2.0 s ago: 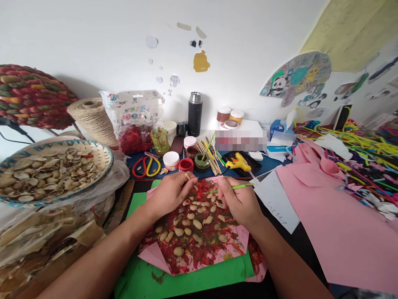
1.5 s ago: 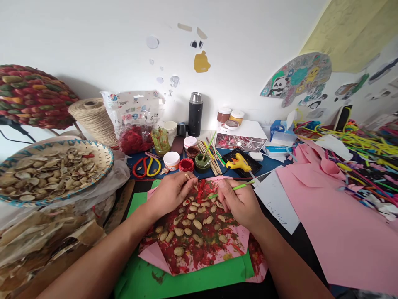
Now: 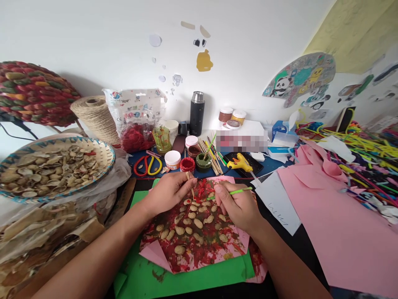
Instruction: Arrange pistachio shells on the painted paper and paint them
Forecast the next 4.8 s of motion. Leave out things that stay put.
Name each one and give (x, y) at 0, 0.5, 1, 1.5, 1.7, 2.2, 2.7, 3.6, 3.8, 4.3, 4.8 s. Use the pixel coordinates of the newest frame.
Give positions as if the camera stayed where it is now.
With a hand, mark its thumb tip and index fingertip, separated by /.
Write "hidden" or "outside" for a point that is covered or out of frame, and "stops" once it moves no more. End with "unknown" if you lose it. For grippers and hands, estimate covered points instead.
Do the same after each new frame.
green paintbrush: (230, 194) (230, 194) (230, 192) (229, 192) (228, 192) (229, 193) (226, 194) (226, 193) (228, 192) (223, 198) (222, 197)
right hand: (216, 183)/(219, 207) (215, 184)/(218, 207) (216, 183)/(216, 204) (216, 181)/(217, 201) (215, 183)/(217, 204) (216, 184)/(217, 205) (213, 185)/(214, 205) (214, 183)/(215, 202) (216, 183)/(216, 203) (210, 189)/(214, 210) (209, 189)/(212, 210)

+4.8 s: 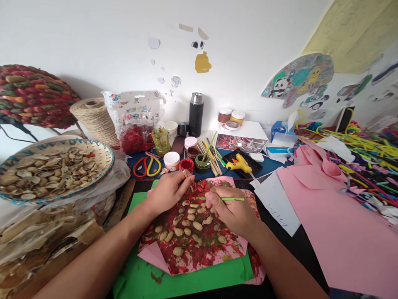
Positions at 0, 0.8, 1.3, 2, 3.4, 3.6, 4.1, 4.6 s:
left hand: (193, 178)/(190, 186) (188, 176)/(179, 188) stops
right hand: (207, 190)/(211, 211) (214, 186)/(215, 205) (213, 187)/(213, 207) (207, 191)/(212, 213) (207, 196)/(214, 217) (207, 196)/(213, 218) (204, 197)/(209, 218) (210, 190)/(216, 211)

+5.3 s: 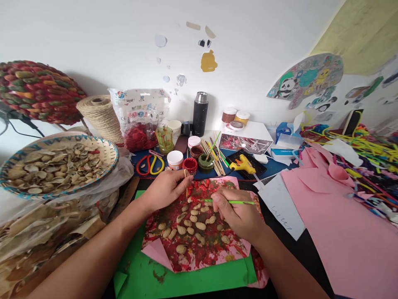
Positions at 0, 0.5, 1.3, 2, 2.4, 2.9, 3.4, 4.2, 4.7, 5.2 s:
right hand: (214, 192)/(218, 214) (213, 190)/(216, 209) (214, 192)/(219, 215) (213, 190)/(217, 213) (211, 194)/(216, 216) (213, 192)/(218, 214) (216, 192)/(219, 214) (215, 190)/(219, 210) (214, 196)/(218, 216) (208, 199)/(213, 219)

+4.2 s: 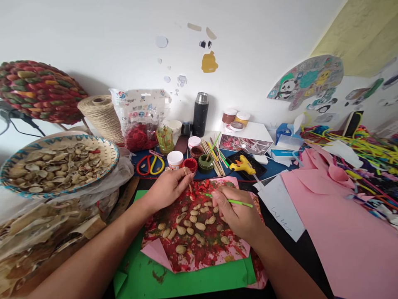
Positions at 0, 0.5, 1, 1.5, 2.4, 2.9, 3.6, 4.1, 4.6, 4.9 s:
green paintbrush: (226, 200) (227, 204) (221, 207) (229, 199) (222, 206) (223, 204) (222, 205) (226, 201) (229, 202) (229, 203)
thin wooden stick: (189, 183) (189, 182) (189, 182) (188, 181) (190, 181) (189, 181) (189, 181) (189, 181) (180, 183) (186, 193)
left hand: (193, 175)/(188, 185) (193, 175)/(187, 185) (194, 175)/(188, 186) (192, 175)/(187, 185) (194, 177)/(188, 186) (194, 177)/(188, 185) (193, 176)/(188, 185) (193, 176)/(189, 185) (190, 173)/(178, 186) (196, 186)/(185, 197)
right hand: (215, 190)/(219, 210) (213, 196)/(218, 217) (208, 200)/(213, 219) (216, 189)/(218, 208) (210, 197)/(215, 217) (211, 195)/(213, 213) (211, 197)/(215, 216) (213, 192)/(218, 212) (217, 192)/(217, 214) (217, 193)/(218, 215)

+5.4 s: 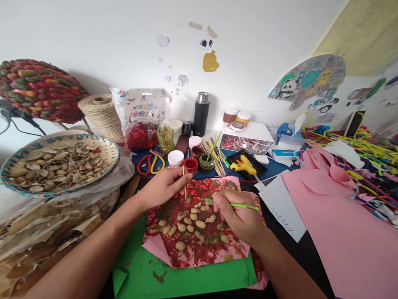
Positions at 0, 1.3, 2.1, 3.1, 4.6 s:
green paintbrush: (229, 204) (221, 206) (220, 210) (223, 206) (224, 207)
right hand: (217, 193)/(219, 215) (210, 198)/(212, 216) (206, 203)/(210, 223) (210, 197)/(214, 217) (211, 198)/(215, 218)

